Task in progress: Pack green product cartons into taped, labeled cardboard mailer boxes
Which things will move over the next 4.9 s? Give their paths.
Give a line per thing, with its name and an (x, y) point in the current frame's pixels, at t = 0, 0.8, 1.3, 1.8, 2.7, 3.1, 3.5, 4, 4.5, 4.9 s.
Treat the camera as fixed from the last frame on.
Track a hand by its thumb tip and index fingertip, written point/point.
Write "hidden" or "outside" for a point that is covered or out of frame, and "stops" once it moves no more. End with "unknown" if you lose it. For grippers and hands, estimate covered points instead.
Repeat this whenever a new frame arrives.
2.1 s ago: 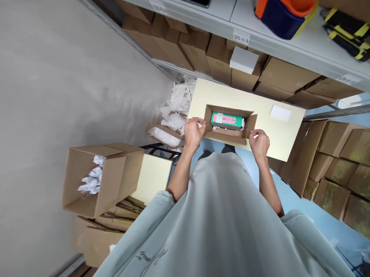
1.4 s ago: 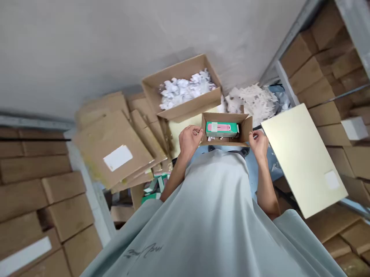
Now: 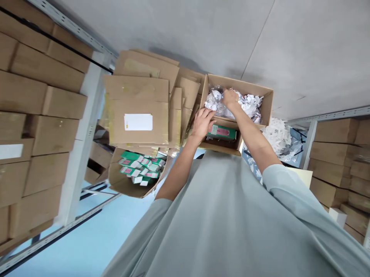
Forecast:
small cardboard mailer box: (221, 135) (221, 136) (222, 136) (223, 137) (222, 138) (220, 138) (230, 156) (262, 192) (288, 221) (287, 218)
crumpled white paper wad: hidden (236, 138) (232, 134) (232, 134) (232, 134) (233, 135) (243, 156) (272, 200) (292, 229) (292, 225)
crumpled white paper wad: hidden hidden hidden hidden (221, 135) (220, 132) (232, 148) (268, 187) (293, 218) (294, 219)
left hand: (215, 121)/(217, 113) (215, 121)/(218, 113) (215, 121)/(217, 113) (215, 121)/(216, 113) (216, 124)/(215, 111) (206, 136)/(204, 132) (216, 146)/(217, 146) (261, 181)/(260, 172) (292, 213)/(293, 204) (281, 217)/(293, 208)

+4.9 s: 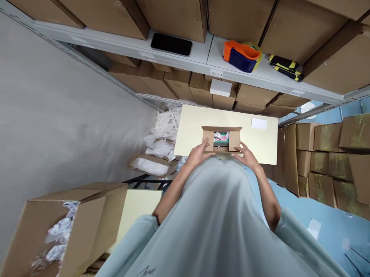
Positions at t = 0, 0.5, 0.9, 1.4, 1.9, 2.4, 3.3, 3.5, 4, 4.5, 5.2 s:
orange and blue tape dispenser: (242, 56) (242, 56) (242, 56) (242, 56) (242, 56) (239, 56) (227, 128) (223, 139) (221, 147) (228, 149) (221, 131)
left hand: (214, 154)/(208, 137) (209, 141)/(208, 137) (208, 140)/(206, 139) (210, 133)/(209, 132) (211, 126)/(211, 126) (236, 62)/(240, 64) (220, 145)/(219, 141) (210, 145)/(206, 135) (206, 148)/(206, 148) (197, 140)/(199, 143) (203, 134)/(204, 137)
right hand: (231, 154)/(233, 148) (234, 140)/(236, 137) (233, 140)/(234, 140) (237, 134)/(238, 134) (237, 125)/(238, 126) (242, 68)/(243, 58) (221, 141)/(219, 134) (218, 152)/(217, 143) (224, 162)/(223, 157) (232, 158)/(234, 156) (219, 134)/(230, 138)

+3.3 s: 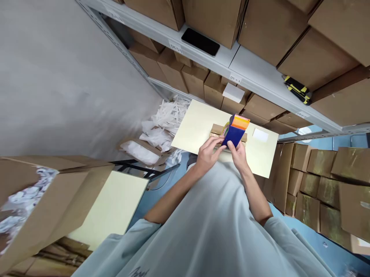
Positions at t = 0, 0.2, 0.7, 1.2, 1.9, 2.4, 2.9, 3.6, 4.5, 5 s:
small cardboard mailer box: (223, 134) (223, 134) (223, 134) (223, 134) (221, 137) (223, 136) (229, 139) (231, 140) (241, 141) (241, 141)
orange and blue tape dispenser: (235, 132) (229, 141) (227, 147) (231, 151) (226, 134) (228, 135) (239, 139) (259, 150) (269, 100) (262, 77)
left hand: (225, 146)/(225, 142) (218, 142)/(216, 132) (218, 144)/(216, 144) (203, 136)/(204, 139) (206, 133)/(206, 136) (215, 141)/(210, 127) (220, 150)/(218, 126) (225, 150)/(219, 126) (271, 131)/(273, 104) (260, 114)/(260, 93)
right hand: (227, 141)/(225, 135) (222, 151)/(222, 143) (226, 163)/(226, 158) (234, 160)/(235, 160) (225, 136)/(233, 142) (227, 137)/(234, 143) (239, 143)/(245, 146) (257, 153)/(260, 153) (272, 112)/(271, 105) (268, 85)/(269, 73)

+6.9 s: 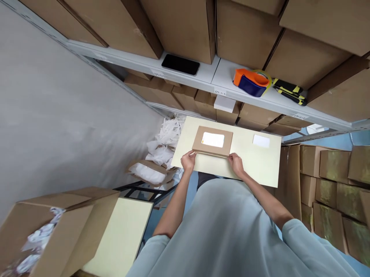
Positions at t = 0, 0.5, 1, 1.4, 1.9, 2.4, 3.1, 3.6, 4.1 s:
orange and blue tape dispenser: (251, 82) (248, 82) (241, 113) (234, 139) (231, 157) (234, 162) (247, 155) (244, 155) (246, 158)
left hand: (196, 153)/(196, 151) (221, 106)/(221, 110) (241, 119)/(240, 116) (233, 160)/(231, 156) (222, 161)/(217, 154) (225, 172)/(224, 170) (215, 161)/(215, 161) (214, 151)/(212, 151) unknown
right hand: (230, 158)/(227, 159) (250, 90)/(251, 84) unknown

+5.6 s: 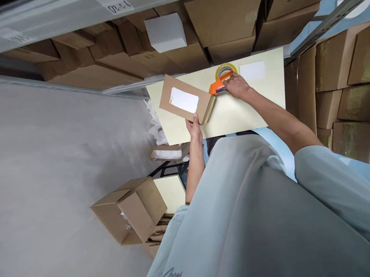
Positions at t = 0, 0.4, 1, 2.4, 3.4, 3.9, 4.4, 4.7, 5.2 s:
small cardboard mailer box: (186, 100) (186, 105) (187, 104) (186, 110) (184, 111) (184, 114) (178, 119) (178, 119) (188, 112)
orange and blue tape dispenser: (223, 81) (210, 114) (224, 119) (230, 108) (231, 103) (236, 103) (193, 31) outside outside
left hand: (193, 110)/(193, 109) (181, 115)/(172, 105) (194, 107)/(179, 99) (211, 103)/(206, 92) (212, 103)/(207, 91) (210, 107)/(208, 93) (193, 65)/(187, 40) outside (200, 98)/(195, 88)
right hand: (226, 77)/(230, 91) (217, 118)/(212, 118) (229, 125)/(224, 120) (236, 109)/(231, 110) (231, 112)/(234, 104) (229, 109)/(234, 105) (202, 58)/(204, 40) outside (201, 7)/outside

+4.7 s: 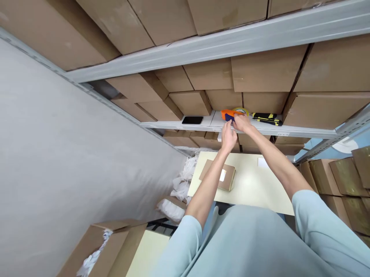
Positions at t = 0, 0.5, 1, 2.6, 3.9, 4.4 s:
small cardboard mailer box: (218, 175) (222, 172) (221, 173) (222, 167) (236, 170) (235, 170)
left hand: (233, 130)/(233, 119) (231, 167)/(230, 162) (233, 178)/(232, 172) (212, 171)/(214, 170) (222, 181)/(223, 175) (261, 164)/(261, 161)
right hand: (235, 123)/(236, 118) (243, 139)/(245, 129) (232, 189)/(231, 189) unknown

